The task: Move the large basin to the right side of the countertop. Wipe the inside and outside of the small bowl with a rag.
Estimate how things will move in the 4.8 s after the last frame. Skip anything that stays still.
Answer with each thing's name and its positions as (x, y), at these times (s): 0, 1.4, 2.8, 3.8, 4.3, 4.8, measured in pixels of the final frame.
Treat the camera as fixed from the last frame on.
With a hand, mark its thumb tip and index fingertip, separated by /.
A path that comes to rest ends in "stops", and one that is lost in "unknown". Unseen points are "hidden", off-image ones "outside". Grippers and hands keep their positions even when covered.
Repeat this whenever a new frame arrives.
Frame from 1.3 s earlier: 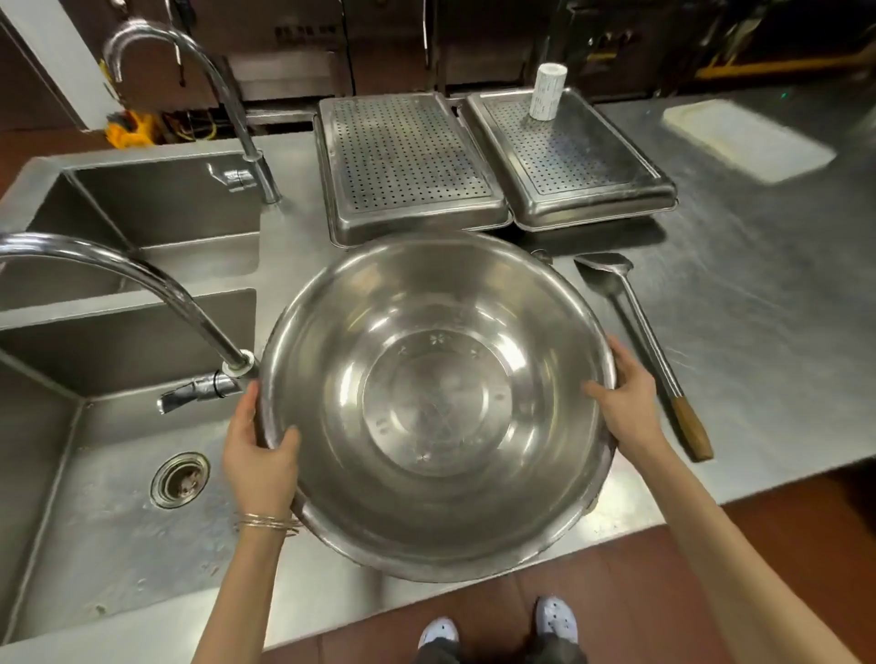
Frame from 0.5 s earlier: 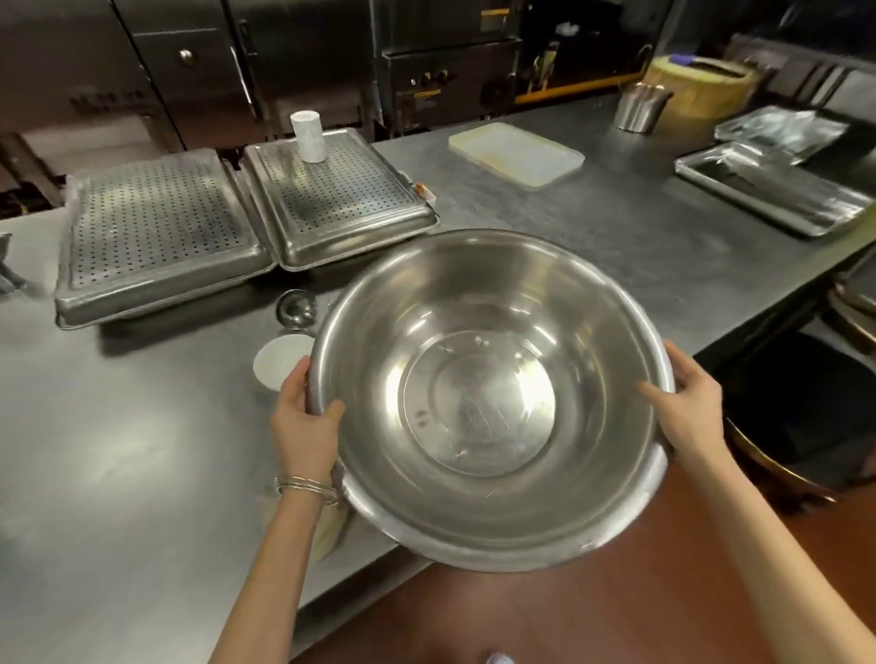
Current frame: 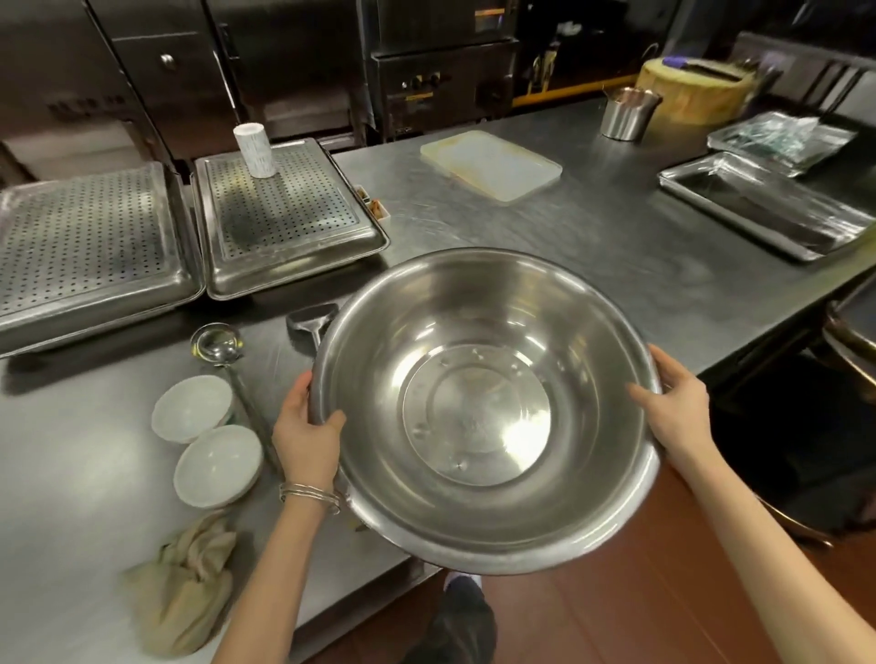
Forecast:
large steel basin: (485, 409) (467, 301) (470, 250) stops
small white bowl: (219, 465) (219, 465) (219, 465) (219, 465) (223, 469) (50, 565)
left hand: (341, 413)/(312, 370) (415, 268)/(388, 252) (464, 455)/(432, 433) (170, 575)/(157, 545) (139, 563)/(153, 539) outside
right hand: (629, 390)/(634, 344) (557, 223)/(555, 207) (527, 381)/(507, 372) (273, 493)/(271, 469) (248, 453)/(245, 436) (87, 522)/(73, 502)

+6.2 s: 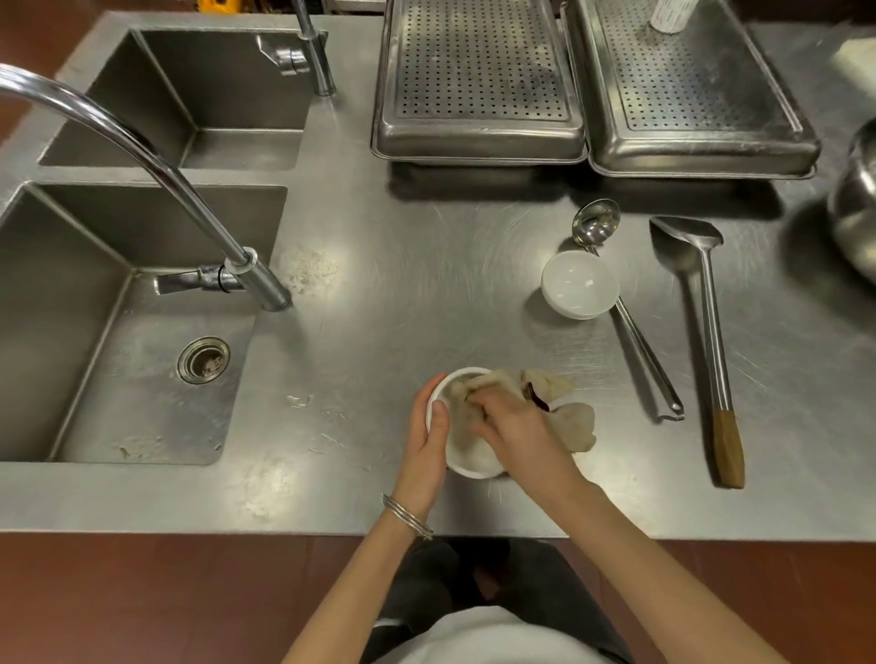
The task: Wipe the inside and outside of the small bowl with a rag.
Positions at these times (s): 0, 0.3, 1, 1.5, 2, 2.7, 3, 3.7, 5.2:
small white bowl: (467, 422) (465, 428) (456, 421) (452, 419) (456, 403) (445, 432) (440, 441) (435, 417) (459, 411)
beige rag: (531, 415) (530, 416) (509, 420) (509, 414) (505, 407) (513, 412) (497, 426) (493, 419) (505, 441)
left hand: (441, 398)/(451, 375) (435, 401)/(448, 381) (422, 402)/(430, 376) (419, 402)/(425, 374) (425, 361)/(443, 348) (419, 407)/(430, 386) (407, 411)/(423, 392) (398, 393)/(410, 370) (445, 367)/(461, 345)
right hand: (476, 423)/(467, 402) (476, 452)/(447, 423) (473, 432)/(487, 405) (462, 421)/(483, 371) (482, 382)/(491, 346) (456, 425)/(435, 405) (448, 459)/(434, 448) (483, 409)/(472, 386) (462, 405)/(472, 351)

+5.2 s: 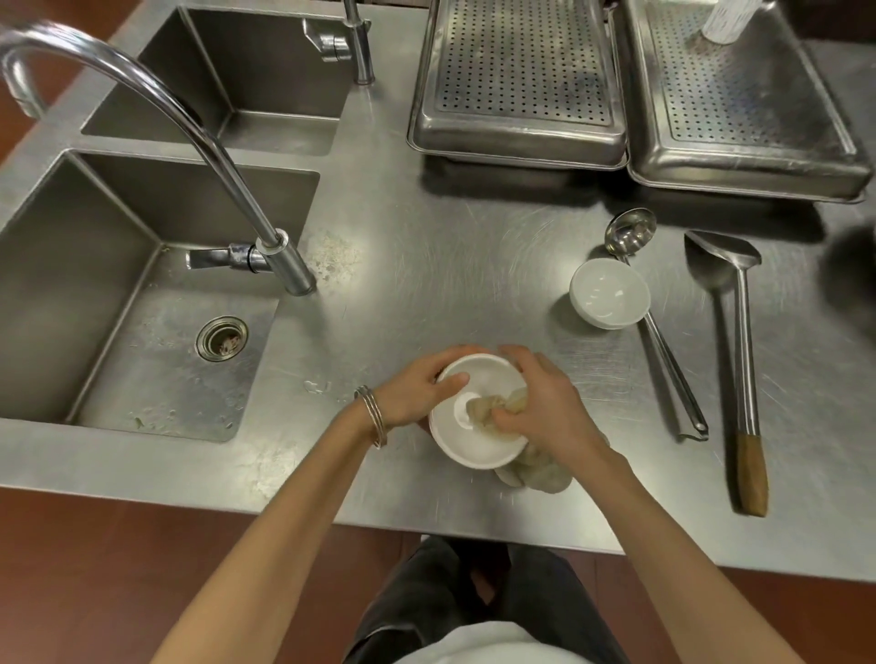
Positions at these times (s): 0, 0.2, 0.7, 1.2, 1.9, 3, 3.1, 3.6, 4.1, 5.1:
small white bowl: (482, 411) (491, 392) (487, 417) (493, 393) (489, 391) (489, 387) (489, 393) (488, 401) (473, 398) (462, 388)
beige rag: (524, 445) (530, 445) (531, 449) (531, 446) (529, 443) (528, 434) (529, 436) (546, 432) (531, 428) (530, 433)
left hand: (471, 365)/(488, 344) (488, 379)/(461, 334) (479, 387)/(484, 356) (481, 391)/(461, 350) (471, 396)/(465, 346) (462, 390)/(491, 331) (468, 388)/(494, 338) (474, 389)/(485, 346) (452, 375)/(459, 355) (462, 402)/(425, 352)
right hand: (484, 405)/(498, 352) (503, 390)/(523, 363) (490, 411)/(500, 360) (497, 395)/(526, 366) (492, 397)/(524, 363) (483, 366)/(510, 337) (484, 360)/(511, 340) (524, 350)/(539, 335) (522, 413)/(535, 363) (526, 413)/(539, 380)

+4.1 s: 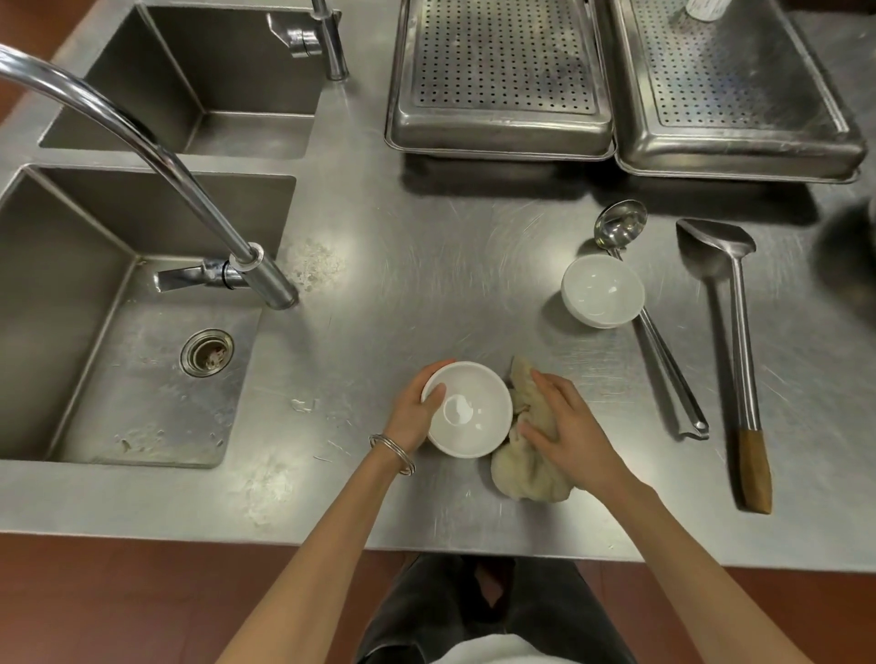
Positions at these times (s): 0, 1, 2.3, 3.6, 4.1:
beige rag: (528, 438) (527, 444) (484, 423) (504, 433) (509, 440)
left hand: (444, 386)/(450, 364) (455, 416)/(414, 364) (480, 390)/(457, 349) (447, 407)/(446, 381) (415, 420)/(429, 398)
right hand: (518, 422)/(529, 369) (522, 423)/(534, 388) (472, 394)/(463, 365) (516, 363)/(512, 344) (508, 404)/(503, 382)

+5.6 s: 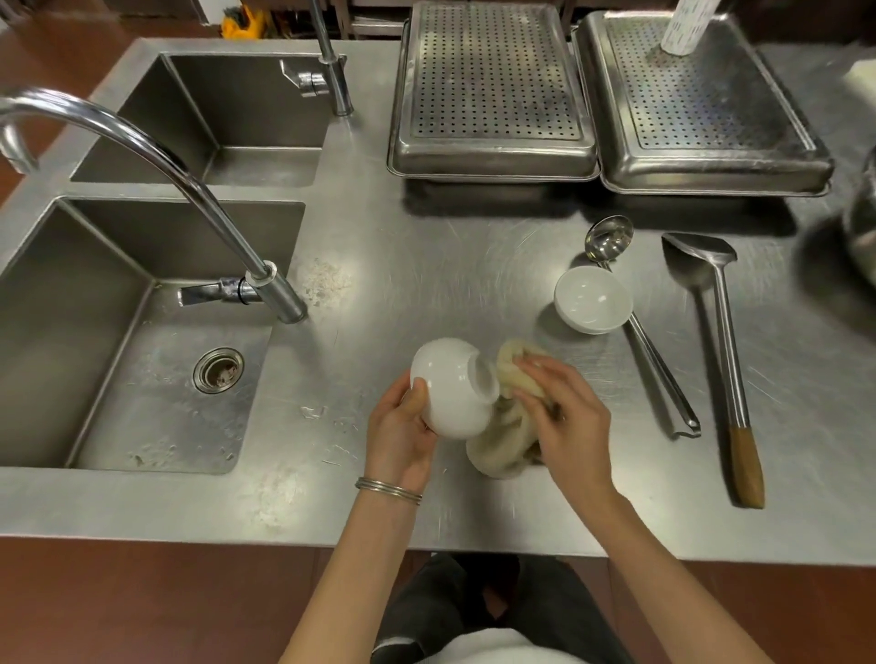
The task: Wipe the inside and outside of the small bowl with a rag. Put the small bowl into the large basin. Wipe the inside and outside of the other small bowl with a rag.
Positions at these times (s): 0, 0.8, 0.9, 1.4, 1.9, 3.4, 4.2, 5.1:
small white bowl: (454, 387) (508, 371) (528, 382) (642, 391) outside outside outside hidden
small white bowl: (593, 300) (593, 300) (593, 300) (593, 300) (593, 300) (593, 300) (593, 300) (573, 316)
beige rag: (511, 418) (537, 440) stops
left hand: (424, 378)/(430, 359) (496, 392)/(499, 371) (516, 409)/(539, 396) (618, 449)/(600, 348) (798, 383)/(777, 326) outside (682, 389)/(645, 370) (524, 388)/(504, 356)
right hand: (517, 393)/(515, 364) (564, 380)/(569, 357) (577, 361)/(565, 365) (665, 416)/(673, 375) outside outside (817, 366)/(782, 338) (601, 336)/(595, 329)

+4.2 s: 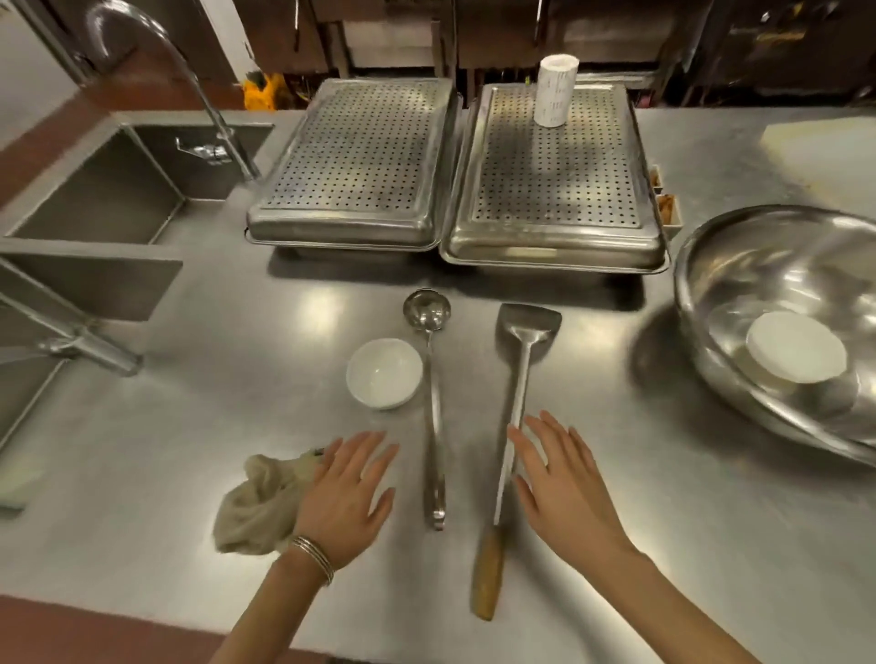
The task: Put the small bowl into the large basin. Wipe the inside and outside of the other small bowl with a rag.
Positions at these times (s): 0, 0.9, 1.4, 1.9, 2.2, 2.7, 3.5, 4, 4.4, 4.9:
small white bowl: (385, 374) (347, 391) (189, 473) (161, 503) (191, 524) (212, 501) (203, 515) (207, 514) (215, 521) (227, 492)
beige rag: (267, 504) (267, 504) (267, 504) (258, 504) (207, 490) (279, 508) (261, 499) (259, 504) (241, 491) (304, 498)
left hand: (394, 481)/(390, 454) (234, 468)/(257, 429) (154, 470)/(169, 435) (125, 484)/(135, 466) (165, 483)/(186, 469) (175, 467)/(202, 462) (167, 479)/(201, 464) (168, 481)/(209, 465) (182, 486)/(207, 472) (189, 463)/(206, 451)
right hand: (523, 470)/(516, 433) (359, 415)/(364, 405) (216, 501)/(207, 479) (253, 506)/(249, 485) (188, 505)/(188, 481) (269, 503)/(265, 487) (228, 532)/(220, 522) (215, 549)/(211, 546) (222, 525)/(220, 521) (322, 499)/(311, 484)

